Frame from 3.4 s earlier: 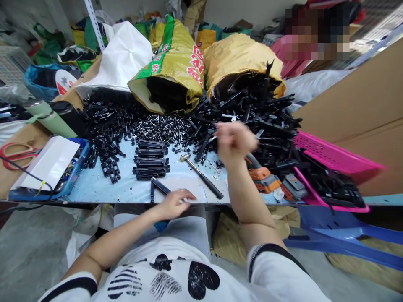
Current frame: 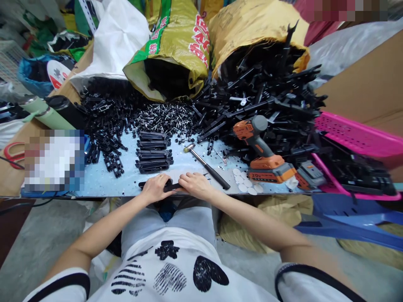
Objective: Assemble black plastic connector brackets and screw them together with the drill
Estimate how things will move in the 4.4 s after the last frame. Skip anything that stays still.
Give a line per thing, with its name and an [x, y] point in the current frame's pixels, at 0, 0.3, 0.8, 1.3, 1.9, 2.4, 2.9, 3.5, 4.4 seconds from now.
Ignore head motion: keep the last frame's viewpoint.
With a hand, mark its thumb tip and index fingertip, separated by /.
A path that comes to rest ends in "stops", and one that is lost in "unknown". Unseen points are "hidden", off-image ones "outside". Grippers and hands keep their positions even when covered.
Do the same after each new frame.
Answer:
long black plastic bracket: [190, 184] [193, 186] [189, 188] [189, 188] [189, 188] [187, 187] [188, 186] [202, 255] hidden
black bracket with hinged connector: [159, 185] [165, 179] [165, 179] [165, 179] [160, 180] [161, 179] [162, 180] [176, 252] hidden
left hand: [175, 194]/[170, 182] [202, 161]/[201, 158] [180, 141]/[181, 141] [161, 149]/[162, 144] [140, 180]/[141, 177] [146, 176]/[149, 171] [154, 182]/[155, 173] [160, 229]/[171, 231] [165, 142]/[155, 136]
right hand: [176, 191]/[182, 186] [195, 179]/[195, 175] [198, 144]/[197, 144] [193, 141]/[191, 138] [178, 179]/[176, 184] [178, 185]/[173, 181] [182, 190]/[176, 179] [198, 241]/[187, 234] unknown

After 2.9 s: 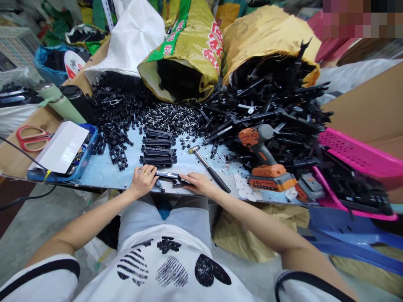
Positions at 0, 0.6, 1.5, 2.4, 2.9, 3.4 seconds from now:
orange and grey cordless drill: [264, 157] [264, 157] hidden [169, 110] [165, 113] [158, 126]
long black plastic bracket: [189, 185] [200, 250] hidden hidden hidden hidden
black bracket with hinged connector: [165, 176] [178, 242] hidden hidden hidden hidden
left hand: [157, 177]/[159, 168] [167, 217]/[175, 222] [171, 139]/[162, 133] unknown
right hand: [184, 187]/[179, 176] [201, 233]/[189, 226] unknown

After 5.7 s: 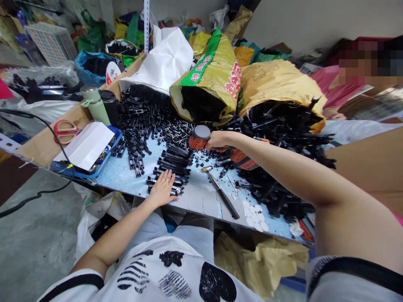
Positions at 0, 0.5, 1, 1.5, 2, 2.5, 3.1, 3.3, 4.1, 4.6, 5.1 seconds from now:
orange and grey cordless drill: [221, 146] [222, 156] [221, 164] [217, 175] [249, 203] [268, 188] [271, 190] stops
bunch of assembled black brackets: [172, 169] [172, 169] [172, 169] [172, 169] [172, 169] [172, 169] [178, 165] [178, 163] [171, 169] [175, 177] [169, 172]
left hand: [180, 197]/[175, 174] [180, 195]/[175, 173] [179, 195]/[175, 174] [179, 195]/[175, 175] [179, 195]/[176, 174] [176, 196]/[175, 184] [175, 179]/[173, 173] [182, 177]/[179, 168] [169, 181]/[169, 182] [172, 181]/[164, 179] [169, 181]/[169, 184]
right hand: [207, 151]/[210, 150] [208, 160]/[208, 159] [204, 173]/[206, 171] [202, 186]/[204, 182] [233, 200]/[228, 192] [254, 175]/[258, 176] [231, 172]/[233, 170] [195, 157]/[192, 152] [173, 179]/[170, 167] [180, 182]/[172, 188] [170, 158]/[174, 157]

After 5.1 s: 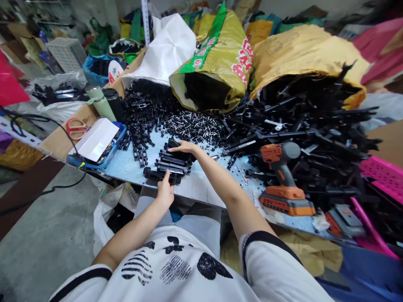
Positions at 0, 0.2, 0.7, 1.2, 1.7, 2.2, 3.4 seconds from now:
bunch of assembled black brackets: [171, 163] [173, 166] [174, 173] [108, 231] hidden hidden hidden
white folded paper sheet: [96, 139] [96, 139] [96, 139] [96, 139] [96, 139] [96, 139] [85, 135]
left hand: [168, 170]/[169, 172] [171, 175]/[167, 175] [161, 181]/[151, 171] unknown
right hand: [170, 148]/[176, 147] [176, 153]/[176, 152] [166, 175]/[164, 166] [103, 235]/[108, 218] [137, 156]/[136, 150] [167, 163]/[166, 160] [237, 185]/[240, 181]

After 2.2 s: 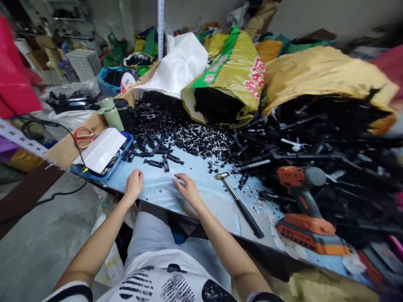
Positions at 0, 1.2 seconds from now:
white folded paper sheet: [101, 150] [92, 143]
left hand: [144, 175]/[145, 175] [103, 153]/[98, 148]
right hand: [173, 178]/[172, 174] [250, 210]/[254, 206]

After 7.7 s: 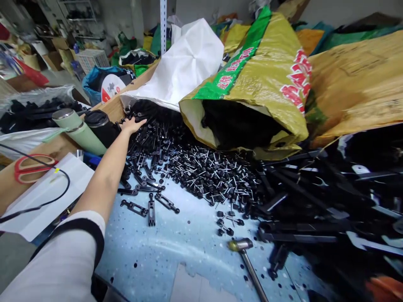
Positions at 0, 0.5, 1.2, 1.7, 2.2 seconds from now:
yellow and green woven sack: [251, 91] [251, 91] [251, 91] [252, 86] [294, 81]
handful of small black connectors: [135, 128] [140, 163] [130, 206] stops
small black plastic connector: hidden hidden [180, 244] [174, 270] [174, 270]
left hand: [146, 121]/[132, 121] [155, 151]/[147, 143] [193, 263]/[184, 237] [146, 289]/[145, 264] [143, 288]/[147, 264]

